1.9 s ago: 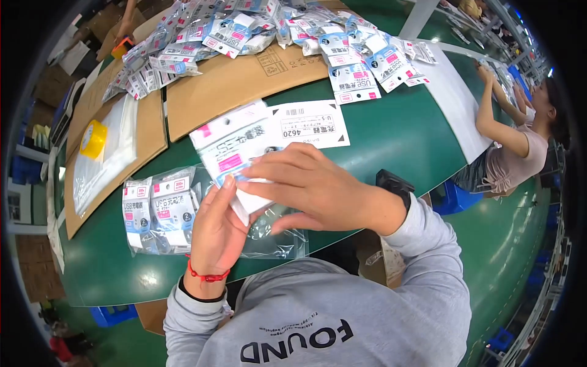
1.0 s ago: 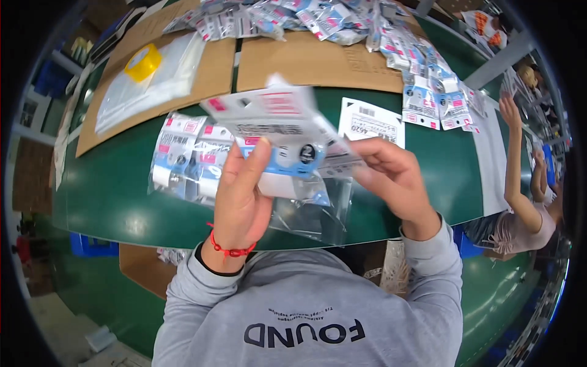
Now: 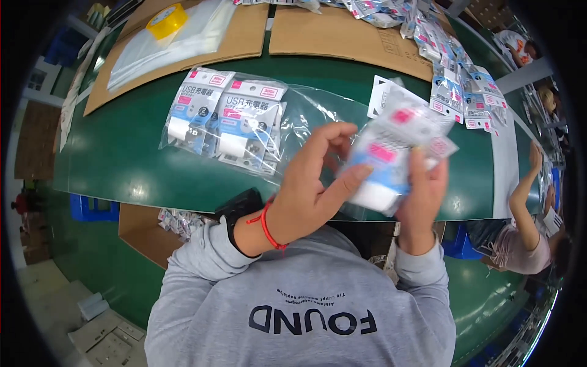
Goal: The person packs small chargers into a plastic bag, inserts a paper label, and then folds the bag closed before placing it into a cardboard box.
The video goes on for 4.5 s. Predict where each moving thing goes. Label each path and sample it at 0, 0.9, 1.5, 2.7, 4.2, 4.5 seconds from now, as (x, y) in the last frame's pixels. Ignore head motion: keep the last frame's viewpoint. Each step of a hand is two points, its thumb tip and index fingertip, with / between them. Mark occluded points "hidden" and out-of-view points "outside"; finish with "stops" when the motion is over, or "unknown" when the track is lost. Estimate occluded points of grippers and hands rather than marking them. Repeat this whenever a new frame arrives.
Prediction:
bunch of packaged USB chargers: (394, 151) (365, 176) (286, 140) (260, 121) (249, 119) (249, 119)
clear plastic bag of chargers: (261, 128) (269, 134) (252, 131) (262, 133) (303, 127) (303, 127)
white paper label: (385, 95) (385, 95) (385, 95) (385, 95) (410, 57) (346, 84)
left hand: (366, 164)/(355, 141) (346, 169)/(346, 163) (348, 200)/(356, 182) (263, 132)/(254, 101) (327, 169)/(321, 81) (335, 126)/(330, 95)
right hand: (414, 148)/(421, 125) (349, 160)/(329, 141) (306, 115)/(304, 104) (322, 157)/(312, 153) (431, 102)/(422, 89) (393, 139)/(378, 98)

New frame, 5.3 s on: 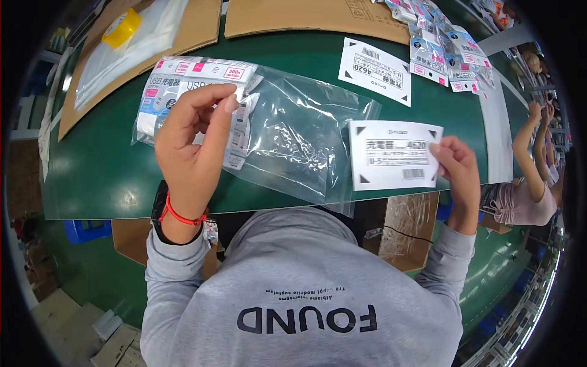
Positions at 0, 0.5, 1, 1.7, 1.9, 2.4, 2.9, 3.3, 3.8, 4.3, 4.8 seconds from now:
clear plastic bag of chargers: (252, 127) (227, 125) (217, 127) (220, 111) (218, 109) (217, 111) (218, 108) (218, 110) (217, 108) stops
white paper label: (395, 155) (314, 144) (247, 95) (207, 90) (207, 88) (206, 89) (206, 86) (211, 87) (203, 87) stops
left hand: (229, 104)/(230, 91) (173, 128)/(173, 117) (168, 133)/(166, 123) (143, 91)/(159, 82) (145, 88)/(161, 78) (146, 87)/(159, 75) (149, 87)/(161, 75) (137, 91)/(155, 75) stops
right hand: (437, 144)/(437, 146) (353, 124)/(352, 127) (294, 99)/(290, 102) (257, 87)/(265, 93) (253, 87)/(260, 92) (252, 74)/(257, 80) (254, 80)/(255, 82) (287, 122)/(270, 98) (267, 128)/(240, 100) (256, 145)/(222, 109) (252, 144)/(226, 110)

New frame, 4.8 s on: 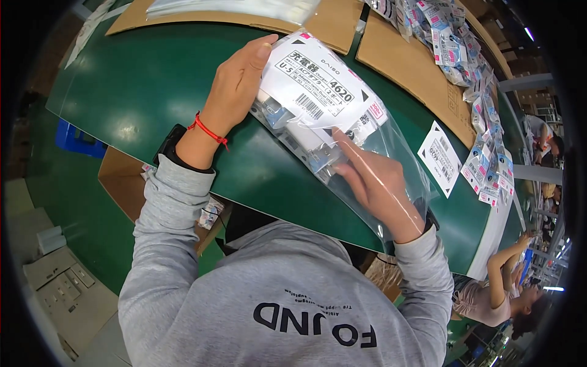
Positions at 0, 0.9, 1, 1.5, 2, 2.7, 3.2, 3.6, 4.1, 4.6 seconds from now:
clear plastic bag of chargers: (328, 117) (330, 118) (330, 118) (328, 118) (329, 119) (347, 141) (362, 155) stops
white paper label: (316, 86) (324, 90) (322, 84) (315, 79) (314, 81) (322, 84) (328, 91) (337, 96) (327, 90) (332, 92)
right hand: (336, 170)/(338, 129) (368, 130)/(361, 130) (367, 128)/(361, 130) (361, 130)/(354, 130) (370, 117)/(365, 114) (411, 208)/(404, 200) (381, 249)/(387, 241) (381, 253)/(388, 245) (435, 233)/(443, 230) (382, 249)/(390, 245)

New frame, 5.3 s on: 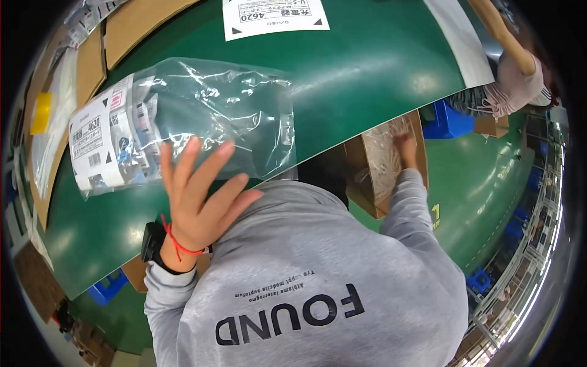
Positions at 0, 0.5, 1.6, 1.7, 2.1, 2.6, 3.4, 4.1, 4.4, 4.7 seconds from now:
clear plastic bag of chargers: (179, 124) (171, 122) (158, 147) (157, 147) (129, 128) (141, 102) (148, 100) (145, 114) (140, 123) (146, 119)
white paper label: (94, 145) (89, 142) (103, 145) (109, 142) (92, 134) (107, 103) (116, 91) (114, 121) (111, 124) (118, 118)
left hand: (251, 192)/(238, 183) (196, 178)/(192, 171) (189, 200)/(176, 182) (190, 208)/(178, 188) (108, 188)/(132, 172) (60, 146)/(73, 129) (77, 133)/(77, 127) (64, 159)/(74, 143) (62, 162)/(84, 149) (81, 156)/(111, 158)
right hand: (396, 135)/(398, 135) (499, 88)/(504, 83) (209, 139)/(168, 154) (214, 153)/(182, 158) (128, 111)/(148, 136) (108, 46)/(117, 53) (110, 60)/(127, 48) (101, 117)/(82, 118) (99, 113)/(82, 101) (106, 78)/(117, 75)

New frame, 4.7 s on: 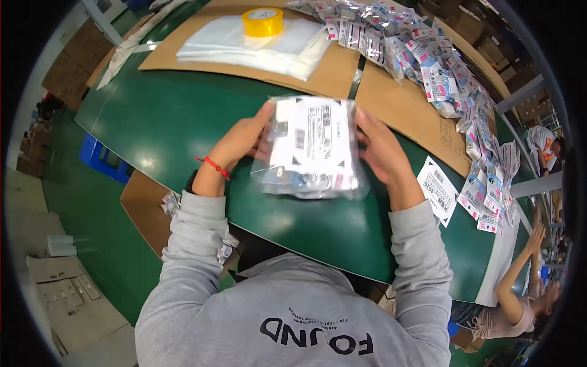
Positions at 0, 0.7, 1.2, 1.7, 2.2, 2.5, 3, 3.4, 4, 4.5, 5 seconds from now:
clear plastic bag of chargers: (310, 147) (277, 55) outside stops
white paper label: (321, 133) (277, 27) hidden hidden hidden hidden hidden hidden hidden hidden hidden
stack of white paper labels: (437, 191) (437, 191) (437, 191) (437, 191) (437, 191) (437, 191) (437, 191) (437, 191) (437, 191) (406, 211) (423, 211)
clear plastic bag: hidden hidden hidden (276, 36) (286, 70) (288, 155) (303, 147) (298, 153) stops
bunch of packaged USB chargers: hidden hidden hidden hidden hidden hidden hidden hidden hidden (455, 101) (391, 112)
left hand: (269, 105)/(273, 135) (251, 31)/(265, 32) (275, 14)/(272, 16) (261, 11)/(258, 15) (305, 73)/(305, 70) (314, 157)/(315, 136) (312, 140)/(332, 114) (324, 182)/(344, 155) (341, 187)/(355, 162) (344, 188)/(362, 165) (389, 166)/(389, 131)
right hand: (356, 113)/(348, 111) (333, 146)/(343, 117) (329, 165)/(327, 135) (329, 165)/(325, 140) (338, 142)/(344, 116) (369, 142)/(383, 118) (352, 223)/(355, 186) (496, 181)/(518, 180) (473, 129)/(482, 128) (448, 109)/(459, 99) (414, 132)/(405, 107)

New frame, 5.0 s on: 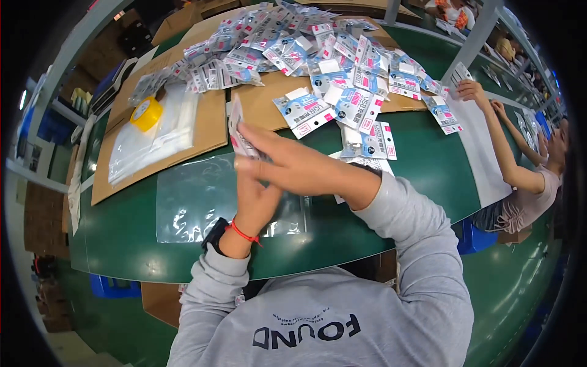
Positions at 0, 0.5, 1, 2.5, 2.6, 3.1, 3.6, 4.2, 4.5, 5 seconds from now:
bunch of packaged USB chargers: (241, 130) (219, 179) (247, 191) (228, 195) (231, 192) (232, 190) (236, 186) (306, 145) (321, 175) (311, 226)
left hand: (276, 169)/(258, 142) (208, 182)/(221, 170) (233, 191)/(249, 174) (180, 175)/(209, 156) (182, 172)/(210, 153) (193, 169)/(216, 154) (221, 171)/(228, 154) (253, 184)/(244, 178) (268, 198)/(261, 200) (271, 210)/(266, 207)
right hand: (261, 133)/(253, 114) (272, 110)/(279, 86) (279, 182)/(236, 187) (320, 109)/(325, 88) (317, 119)/(314, 97) (305, 151)/(284, 135) (274, 212)/(242, 202) (309, 144)/(301, 128) (320, 167)/(314, 152) (299, 220)/(292, 210)

